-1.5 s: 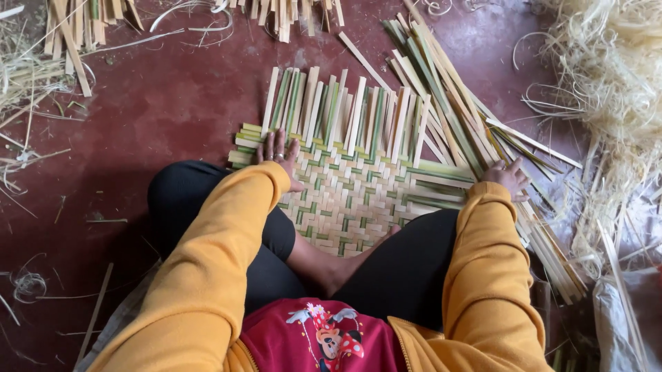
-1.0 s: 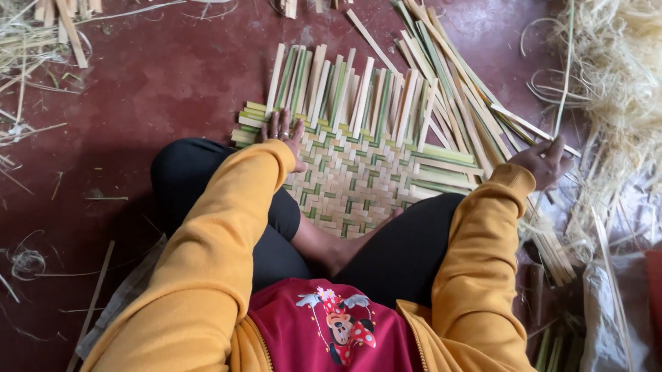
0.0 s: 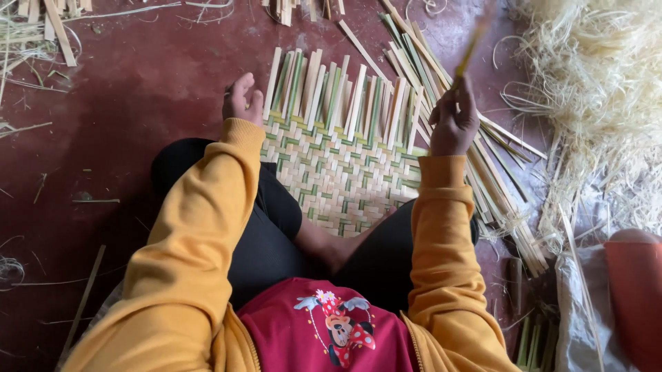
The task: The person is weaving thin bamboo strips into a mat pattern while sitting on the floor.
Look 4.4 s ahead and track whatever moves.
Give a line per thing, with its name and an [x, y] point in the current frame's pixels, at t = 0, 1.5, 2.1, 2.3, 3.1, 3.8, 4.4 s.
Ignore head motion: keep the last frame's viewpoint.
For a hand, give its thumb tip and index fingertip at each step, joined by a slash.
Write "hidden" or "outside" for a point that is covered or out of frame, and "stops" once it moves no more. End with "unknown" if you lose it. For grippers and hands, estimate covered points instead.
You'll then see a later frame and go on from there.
thin green bamboo strip: [458, 77] [320, 85] [326, 80] [324, 80] [344, 100] [363, 113] [367, 111]
left hand: [257, 93]/[252, 75] [290, 95]/[290, 90] [286, 81]/[279, 61] [290, 87]/[296, 66] [312, 106]/[307, 95] [326, 121]/[336, 104] [366, 106]/[363, 82]
right hand: [453, 94]/[463, 72] [304, 76]/[314, 71] [303, 72]/[312, 76] [303, 71]/[312, 76] [334, 86]/[347, 81] [350, 97]/[363, 84] [343, 113]/[360, 105]

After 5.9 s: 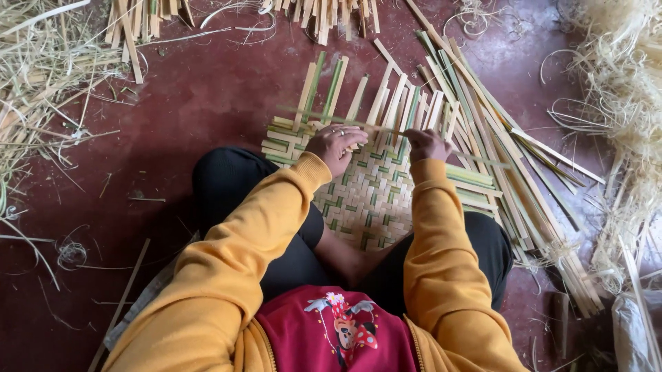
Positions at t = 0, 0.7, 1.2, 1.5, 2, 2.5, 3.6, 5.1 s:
thin green bamboo strip: [397, 132] [395, 135] [393, 134] [396, 134] [390, 134] [388, 132] [377, 147] [385, 145]
left hand: [347, 148]/[365, 140] [313, 126]/[304, 89] [329, 149]/[322, 121] [331, 149]/[327, 118] [330, 148]/[328, 117] [328, 148]/[327, 116] [324, 149]/[323, 123] [310, 78]/[320, 91]
right hand: [410, 135]/[404, 132] [404, 138]/[396, 135] [404, 138]/[398, 133] [404, 134]/[401, 132] [397, 138]/[397, 132] [393, 134]/[394, 121] [329, 152]/[346, 132] [374, 162]/[375, 153]

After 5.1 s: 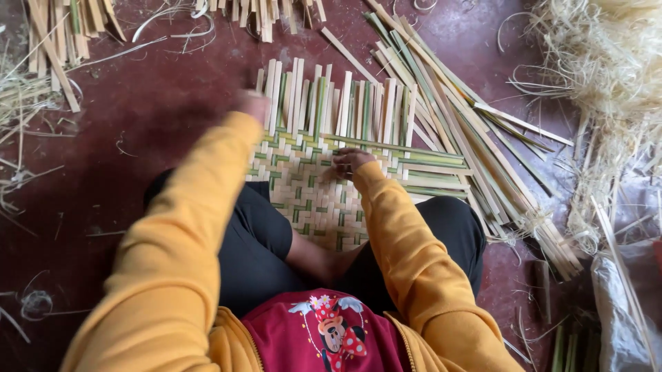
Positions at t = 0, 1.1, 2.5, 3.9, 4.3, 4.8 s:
thin green bamboo strip: [350, 141] [341, 153] [341, 137] [334, 137] [340, 140] [339, 142]
left hand: [266, 84]/[278, 95] [328, 144]/[333, 144] [336, 128]/[327, 124] [336, 126]/[323, 124] [306, 122]/[309, 110] [306, 148]/[317, 137]
right hand: [341, 158]/[341, 150] [343, 132]/[344, 123] [347, 136]/[341, 132] [348, 141]/[334, 134] [353, 140]/[337, 136] [348, 146]/[337, 141]

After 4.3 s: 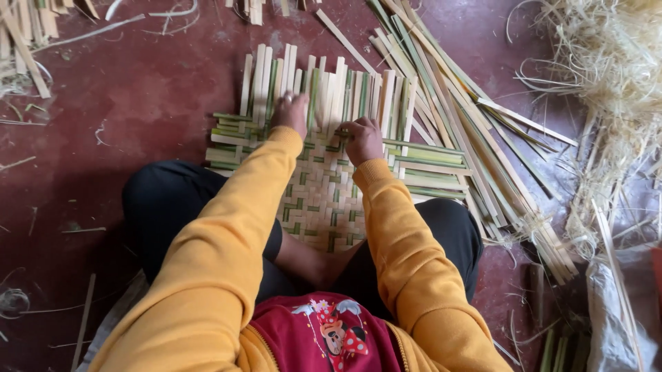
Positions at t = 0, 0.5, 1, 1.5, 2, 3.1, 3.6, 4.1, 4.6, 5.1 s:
thin green bamboo strip: [339, 134] [339, 136] [331, 132] [342, 152] [340, 148] [332, 137] [333, 136] [331, 137] [340, 139] [338, 143]
left hand: [305, 114]/[308, 102] [305, 141]/[316, 131] [344, 133]/[350, 133] [340, 149]/[345, 151] [342, 148]/[343, 152] [341, 134]/[346, 130] [333, 136]/[345, 112] [360, 147]/[372, 138] [359, 148]/[366, 149] [360, 147]/[365, 147]
right hand: [352, 134]/[337, 130] [346, 140]/[336, 135] [354, 169]/[347, 160] [361, 134]/[360, 121] [360, 126]/[364, 100] [344, 139]/[347, 133] [377, 143]/[365, 137] [378, 168]/[370, 163] [381, 129]/[388, 125] [374, 138]/[377, 129]

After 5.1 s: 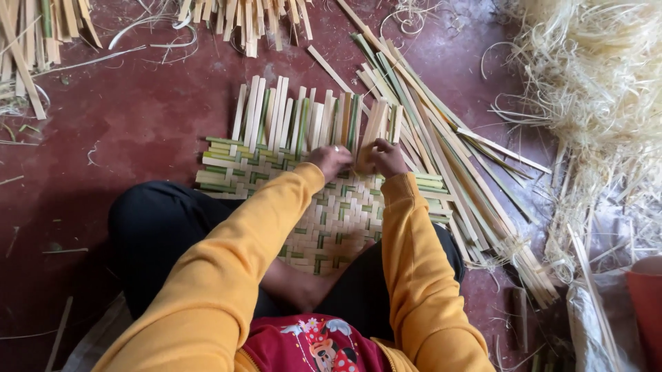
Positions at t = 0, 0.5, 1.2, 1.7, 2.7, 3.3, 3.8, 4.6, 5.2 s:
thin green bamboo strip: [329, 158] [322, 149] [328, 152] [323, 151] [328, 150] [329, 148] [331, 146] [325, 148] [318, 148]
left hand: [350, 163]/[355, 163] [353, 139]/[351, 142] [354, 165]/[362, 150] [334, 208]/[326, 176] [314, 198]/[295, 162] [317, 198]/[299, 159] [319, 197]/[299, 158] [287, 157]/[281, 132] [374, 150]/[373, 150]
right hand: [364, 155]/[367, 146] [384, 154]/[376, 140] [391, 161]/[376, 158] [432, 157]/[446, 148] [302, 166]/[307, 143] [301, 153]/[314, 145] [335, 159]/[332, 134] [378, 159]/[365, 152] [398, 149]/[405, 142]

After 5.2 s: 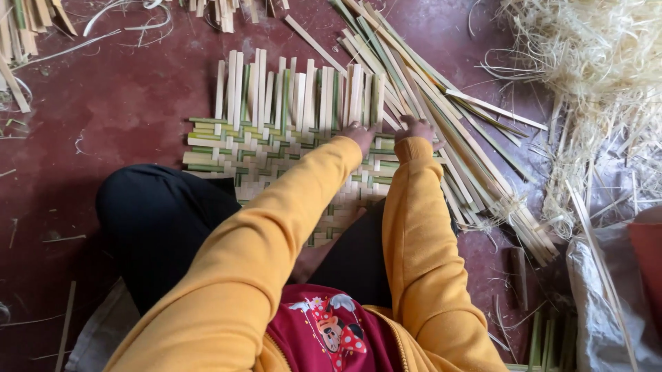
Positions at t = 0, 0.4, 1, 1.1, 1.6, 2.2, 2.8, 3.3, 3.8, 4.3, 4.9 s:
thin green bamboo strip: [316, 130] [316, 126] [327, 131] [328, 129] [316, 129] [320, 124] [322, 129] [328, 130] [337, 131] [337, 123] [337, 123]
left hand: [372, 128]/[372, 128] [358, 131]/[369, 133] [362, 138]/[369, 142] [363, 139]/[371, 143] [361, 123]/[365, 121] [352, 130]/[372, 106] [348, 148]/[371, 119] [325, 164]/[310, 135] [257, 160]/[256, 135] [229, 111]/[229, 106] [142, 117]/[132, 109]
right hand: [397, 124]/[404, 117] [446, 106]/[455, 103] [394, 110]/[390, 104] [394, 113]/[386, 105] [388, 133]/[375, 117] [400, 116]/[391, 110] [391, 124]/[385, 115] [343, 157]/[368, 127] [296, 194]/[296, 159] [320, 149]/[347, 133] [318, 159]/[353, 136]

